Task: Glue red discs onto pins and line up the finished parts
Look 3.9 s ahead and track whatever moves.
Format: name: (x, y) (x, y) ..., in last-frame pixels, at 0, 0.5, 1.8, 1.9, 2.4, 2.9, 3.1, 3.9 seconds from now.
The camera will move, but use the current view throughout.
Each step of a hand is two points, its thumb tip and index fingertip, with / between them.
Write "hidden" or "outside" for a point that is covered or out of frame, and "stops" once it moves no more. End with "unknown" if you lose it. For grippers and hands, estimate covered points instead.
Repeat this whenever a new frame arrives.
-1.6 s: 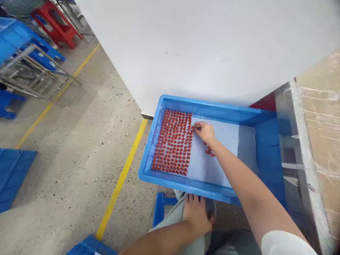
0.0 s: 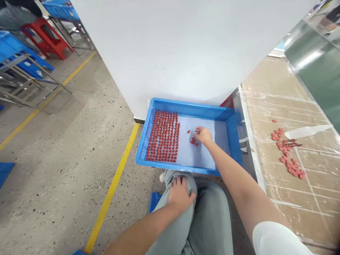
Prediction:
red disc pin: (189, 132) (189, 132) (180, 120) stops
left hand: (191, 191)/(185, 179) (158, 191)/(151, 180) (140, 175)/(138, 172) stops
right hand: (195, 135)/(195, 130) (196, 134)/(193, 128) (182, 122)/(180, 118) stops

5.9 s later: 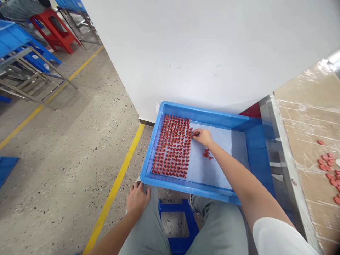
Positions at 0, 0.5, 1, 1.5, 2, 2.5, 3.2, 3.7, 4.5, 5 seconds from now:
red disc pin: hidden hidden hidden (206, 150) (205, 150) (200, 136) (200, 131) (195, 124) (193, 125) (191, 125)
right hand: (193, 137)/(193, 135) (195, 133)/(195, 131) (194, 130)/(193, 129) (197, 130)/(197, 130) (206, 151)/(209, 151) (202, 139)/(199, 136) (200, 133)/(199, 130) (195, 127)/(194, 124) unknown

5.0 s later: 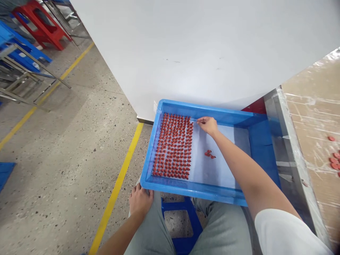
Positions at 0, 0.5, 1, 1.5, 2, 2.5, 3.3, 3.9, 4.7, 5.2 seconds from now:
red disc pin: (209, 151) (209, 152) (204, 135) (200, 136) (202, 131) (198, 123) (194, 121) stops
red disc pin: hidden hidden (211, 156) (211, 156) (211, 156) (211, 156) (211, 156) (211, 156) (204, 148) (197, 140)
right hand: (198, 124)/(197, 122) (208, 151)/(212, 153) (208, 138)/(206, 138) (206, 139)/(204, 135) (201, 132)/(202, 130) (197, 124)/(198, 121) (195, 123)/(194, 119) (198, 123)/(197, 120) (204, 151)/(204, 152) (198, 142)/(198, 138)

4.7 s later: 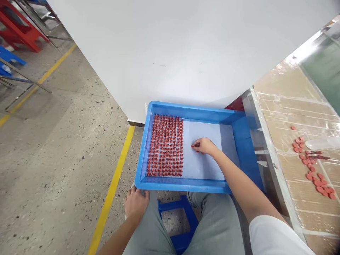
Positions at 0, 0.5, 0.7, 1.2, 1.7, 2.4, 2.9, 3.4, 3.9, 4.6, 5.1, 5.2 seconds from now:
red disc pin: (195, 145) (188, 138) (188, 136) (189, 131) (188, 121) (185, 119) (185, 119) (185, 118) (182, 119) stops
red disc pin: (193, 149) (193, 149) (193, 149) (193, 149) (193, 149) (193, 149) (193, 149) (193, 149) (193, 149) (192, 157) (195, 162) (194, 163)
right hand: (194, 148)/(195, 149) (189, 140)/(189, 136) (188, 136)/(188, 134) (189, 133)/(190, 127) (186, 122)/(188, 119) (186, 120)/(186, 118) (185, 120)/(186, 118) (185, 120)/(185, 119) (193, 127)/(193, 126) (194, 157)/(192, 153) (194, 161)/(195, 158) (194, 162)/(194, 159)

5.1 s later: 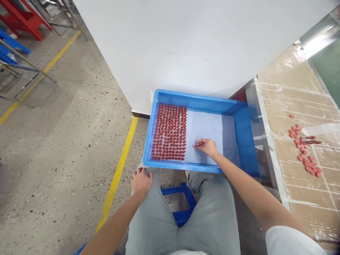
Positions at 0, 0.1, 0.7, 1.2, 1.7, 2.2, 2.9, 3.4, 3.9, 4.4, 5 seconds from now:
red disc pin: (198, 145) (196, 146) (193, 148) (190, 150) (186, 156) (186, 157) stops
red disc pin: (204, 140) (204, 140) (204, 140) (204, 140) (204, 140) (204, 140) (204, 141) (191, 150) (188, 153) stops
right hand: (196, 148)/(196, 145) (196, 149)/(196, 146) (193, 151)/(191, 148) (192, 153)/(188, 152) (189, 158)/(186, 157) (189, 159)/(187, 158) (203, 145)/(202, 142) (193, 152)/(190, 152) (190, 154)/(188, 153) (189, 156)/(187, 155) (190, 159)/(193, 161)

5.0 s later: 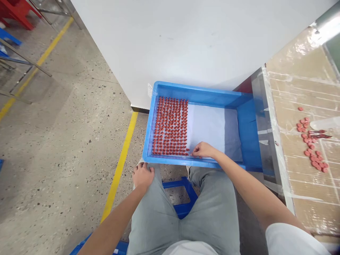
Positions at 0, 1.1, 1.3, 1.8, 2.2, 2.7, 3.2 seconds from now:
right hand: (191, 154)/(194, 157) (188, 155)/(191, 159) (188, 155)/(191, 159) (188, 156)/(190, 158) (189, 148)/(192, 152) stops

